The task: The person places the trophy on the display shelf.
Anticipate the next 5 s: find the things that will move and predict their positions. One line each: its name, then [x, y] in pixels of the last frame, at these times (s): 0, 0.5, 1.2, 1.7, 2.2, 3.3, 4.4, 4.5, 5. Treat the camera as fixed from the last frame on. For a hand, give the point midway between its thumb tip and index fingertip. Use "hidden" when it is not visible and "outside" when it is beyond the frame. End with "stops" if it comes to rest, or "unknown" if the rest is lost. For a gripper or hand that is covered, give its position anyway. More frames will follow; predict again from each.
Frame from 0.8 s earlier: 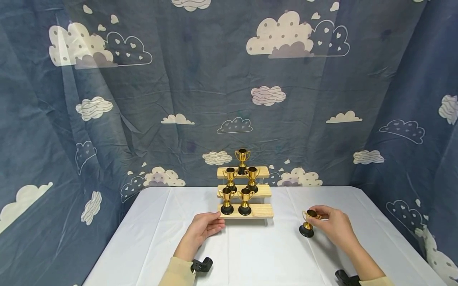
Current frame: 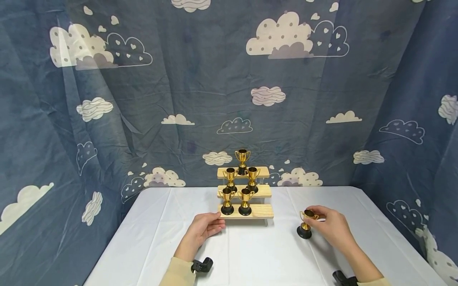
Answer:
small gold trophy with black base: [306, 224] [304, 225] [298, 223] [293, 220] [288, 215] [272, 201] [263, 201] stops
right hand: [310, 212] [308, 212] [302, 211] [297, 208] [292, 204] [277, 190] [267, 191] stops

